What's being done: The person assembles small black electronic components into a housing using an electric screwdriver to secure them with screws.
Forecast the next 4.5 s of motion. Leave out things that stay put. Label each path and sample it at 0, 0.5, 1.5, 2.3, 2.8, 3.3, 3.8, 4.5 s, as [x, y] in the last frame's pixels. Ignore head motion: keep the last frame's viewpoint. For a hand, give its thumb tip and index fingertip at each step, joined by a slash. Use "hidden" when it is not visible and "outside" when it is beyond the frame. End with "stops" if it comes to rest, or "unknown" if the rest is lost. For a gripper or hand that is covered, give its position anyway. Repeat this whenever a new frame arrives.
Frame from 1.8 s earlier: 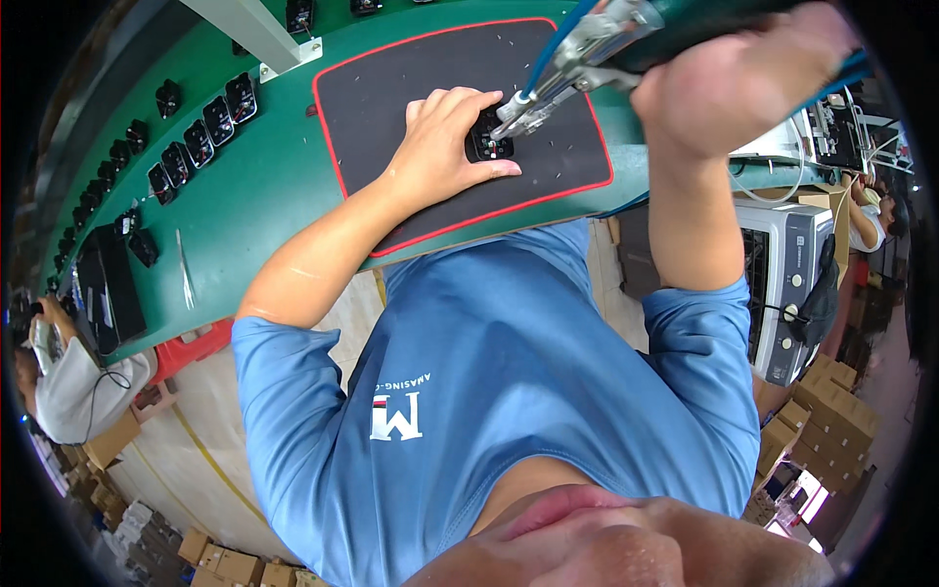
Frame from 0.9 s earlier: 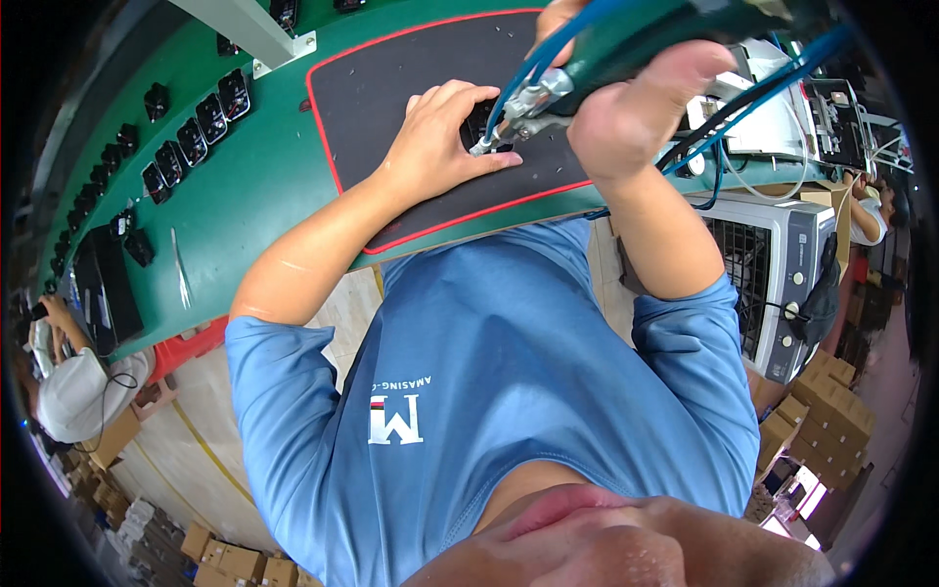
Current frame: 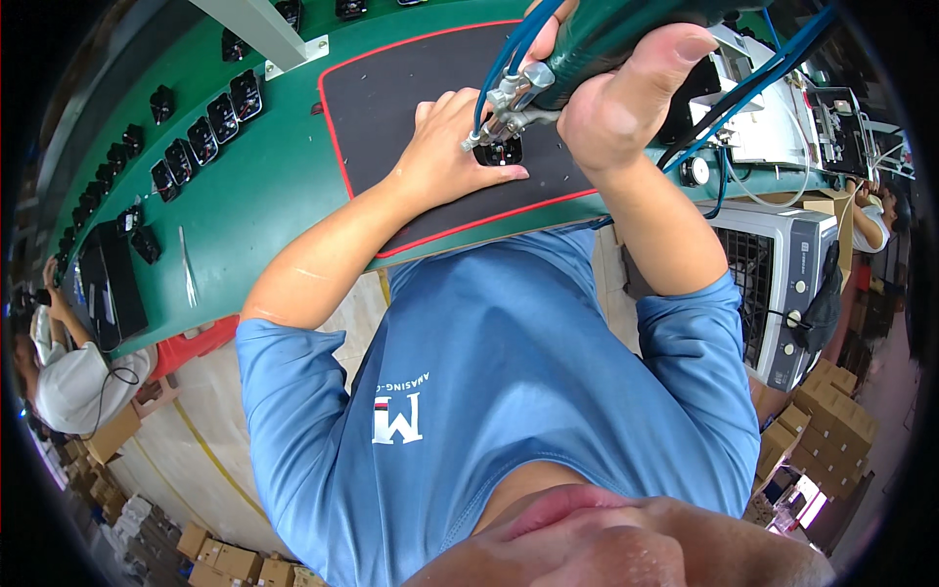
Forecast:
green electric screwdriver: [609, 32] [576, 21] [748, 88] [740, 46] [688, 51] [669, 47] [677, 49] [658, 50]
small black housing: [499, 145] [485, 143] hidden [186, 75] stops
small black housing: [235, 44] [235, 44] [215, 62] [498, 95] [508, 129] stops
left hand: [517, 178]/[510, 104] [510, 176]/[501, 102] [211, 86]/[245, 41] [499, 145]/[529, 96] [518, 179]/[520, 97] [524, 178]/[527, 105] stops
right hand: [777, 61]/[558, 17] [695, 68]/outside [785, 148]/[680, 39] [854, 120]/outside [842, 92]/outside [814, 109]/outside [830, 117]/outside [770, 85]/outside

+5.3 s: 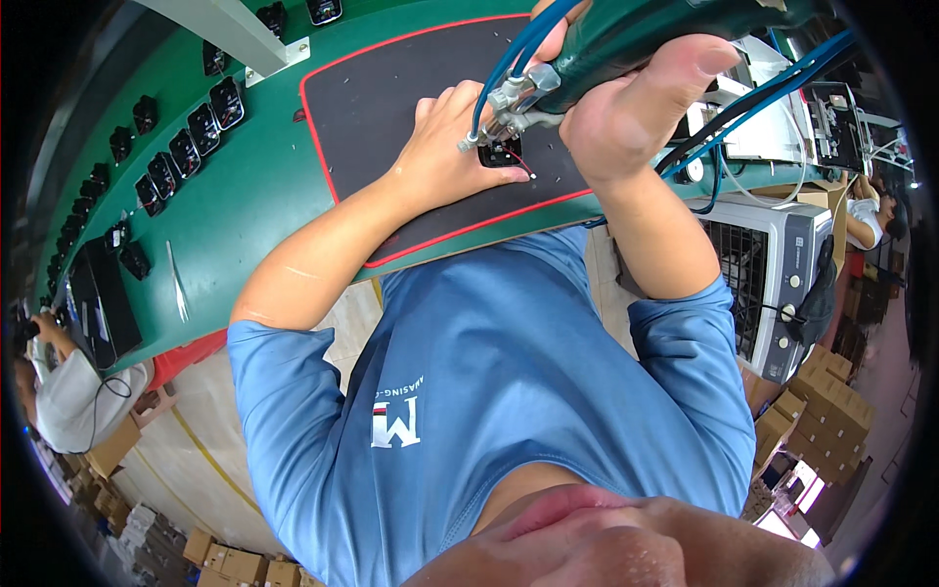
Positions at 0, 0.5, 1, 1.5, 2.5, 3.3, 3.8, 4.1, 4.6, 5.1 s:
green electric screwdriver: [631, 32] [631, 35] [631, 33] [714, 20] [641, 36] [777, 63] [770, 91] [758, 77] outside [669, 7]
small black housing: [499, 147] [499, 148] [498, 146] [494, 141] [499, 144] [154, 88] [132, 120] stops
small black housing: [214, 57] [214, 57] [214, 57] [214, 57] [214, 57] [214, 57] [153, 88] [115, 109] [458, 145] [477, 146]
left hand: [516, 181]/[520, 94] [516, 181]/[521, 97] [513, 180]/[516, 100] [513, 178]/[508, 101] [517, 176]/[508, 103] [177, 108]/[162, 63] [175, 115]/[207, 63] [189, 121]/[185, 66] [485, 190]/[484, 99] [503, 185]/[485, 107]
right hand: [781, 86]/outside [792, 110]/outside [815, 105]/[569, 11] unknown

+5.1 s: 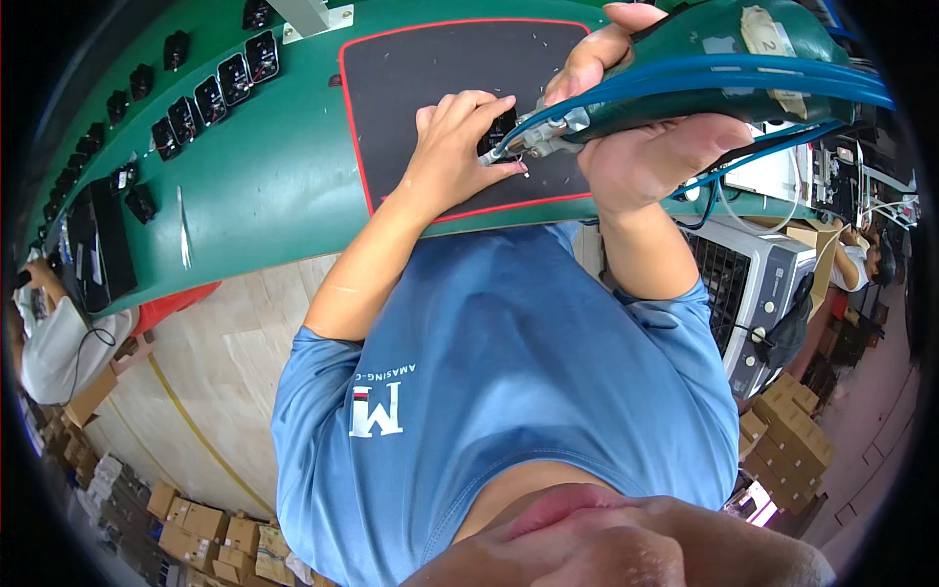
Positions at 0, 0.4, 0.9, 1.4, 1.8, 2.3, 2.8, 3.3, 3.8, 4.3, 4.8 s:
green electric screwdriver: [704, 70] [701, 74] [790, 97] [688, 60] [669, 64] [814, 122] [769, 133] [763, 119] [718, 61] [680, 73] [664, 77]
small black housing: [499, 136] [495, 137] [497, 141] [498, 149] [495, 150] [255, 47] [215, 48] [170, 54] stops
small black housing: [258, 12] [258, 12] [258, 12] [258, 12] [258, 12] [258, 12] [258, 12] [181, 43] [495, 134] stops
left hand: [514, 175]/[511, 101] [510, 172]/[508, 103] [508, 175]/[509, 103] [515, 179]/[510, 107] [511, 177]/[505, 107] [324, 67]/outside [187, 52]/outside [228, 61]/[224, 11] [502, 163]/[498, 92] stops
right hand: [785, 189]/[614, 7] [775, 177]/[618, 17] [876, 226]/outside [749, 150]/[585, 5] [708, 162]/[567, 24] [862, 249]/[784, 22] [783, 194]/[699, 69] [786, 187]/[690, 50] [814, 170]/outside [756, 145]/outside [710, 152]/[617, 26]

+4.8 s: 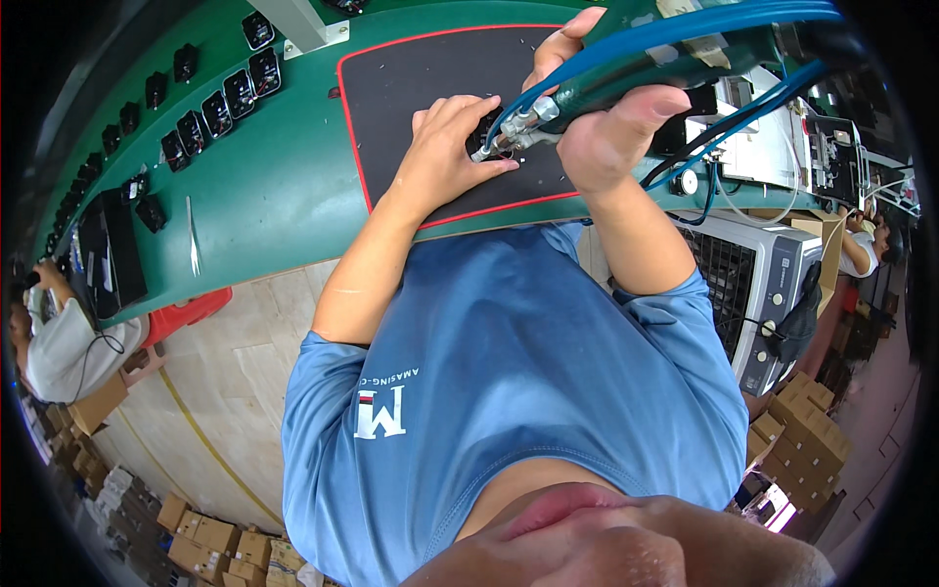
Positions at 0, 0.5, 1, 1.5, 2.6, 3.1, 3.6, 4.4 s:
green electric screwdriver: [638, 62] [644, 42] [611, 43] [611, 44] [744, 101] [721, 79] [713, 48] [660, 52]
small black housing: [489, 138] [487, 145] [487, 144] [487, 144] hidden [170, 74] stops
small black housing: [258, 29] [258, 29] [258, 29] [258, 29] [258, 29] [222, 49] [258, 75] [486, 142]
left hand: [506, 169]/[497, 101] [503, 173]/[494, 107] [504, 174]/[492, 109] [504, 174]/[492, 113] [197, 73]/[222, 18] [236, 67]/[257, 29] [316, 99]/[294, 55] [500, 168]/[494, 101]
right hand: [689, 128]/[590, 20] [772, 115]/outside [689, 119]/outside [635, 89]/outside [766, 160]/[664, 53] [754, 140]/[648, 38] [752, 122]/[626, 8] [722, 121]/[576, 5]

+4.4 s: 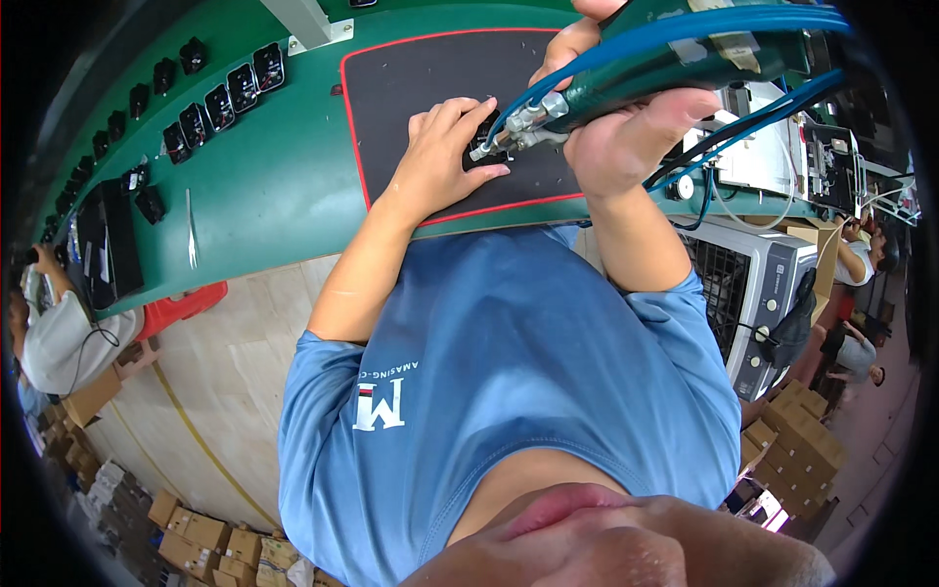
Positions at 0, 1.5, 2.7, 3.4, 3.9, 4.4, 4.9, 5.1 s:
green electric screwdriver: [660, 59] [624, 54] [610, 20] [733, 111] [735, 110] [671, 57] [629, 63] [624, 70]
small black housing: [486, 144] [477, 143] [473, 152] [328, 84] [206, 50] stops
small black housing: hidden hidden [262, 26] [262, 26] [230, 26] [471, 131] [474, 140] [475, 138]
left hand: [498, 171]/[494, 103] [498, 174]/[486, 124] [490, 175]/[483, 107] [204, 67]/[220, 19] [234, 52]/[245, 7] [485, 171]/[475, 97] [494, 175]/[484, 106] [496, 174]/[486, 107]
right hand: [720, 127]/[579, 11] [752, 101]/outside [611, 62]/[562, 38] [758, 169]/[657, 64] [767, 178]/[654, 61] [778, 149]/outside [702, 138]/[569, 11] [663, 126]/[550, 34]

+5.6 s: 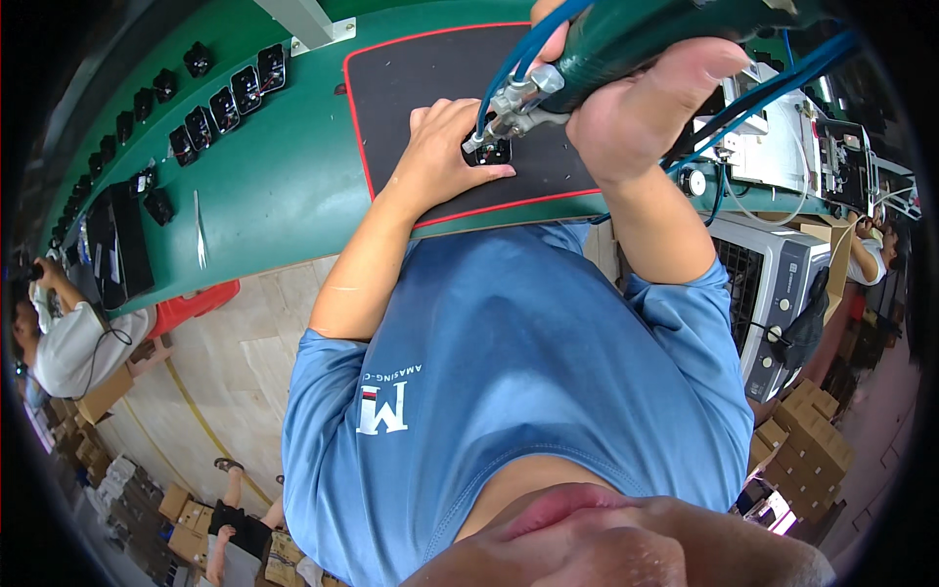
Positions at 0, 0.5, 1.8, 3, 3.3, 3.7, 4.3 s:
green electric screwdriver: [631, 32] [632, 44] [738, 64] [715, 40] [663, 58] [642, 68] [691, 58]
small black housing: [489, 147] [488, 145] [215, 48] [206, 50] stops
small black housing: hidden hidden [281, 21] [434, 123] [480, 136] stops
left hand: [503, 172]/[497, 106] [507, 173]/[499, 107] [245, 58]/[227, 19] [452, 152]/[446, 81] [497, 168]/[492, 103] stops
right hand: [826, 101]/outside [723, 85]/outside [788, 124]/[650, 10] [776, 125]/outside [713, 124]/[568, 4] [708, 147]/[573, 12] [844, 151]/outside

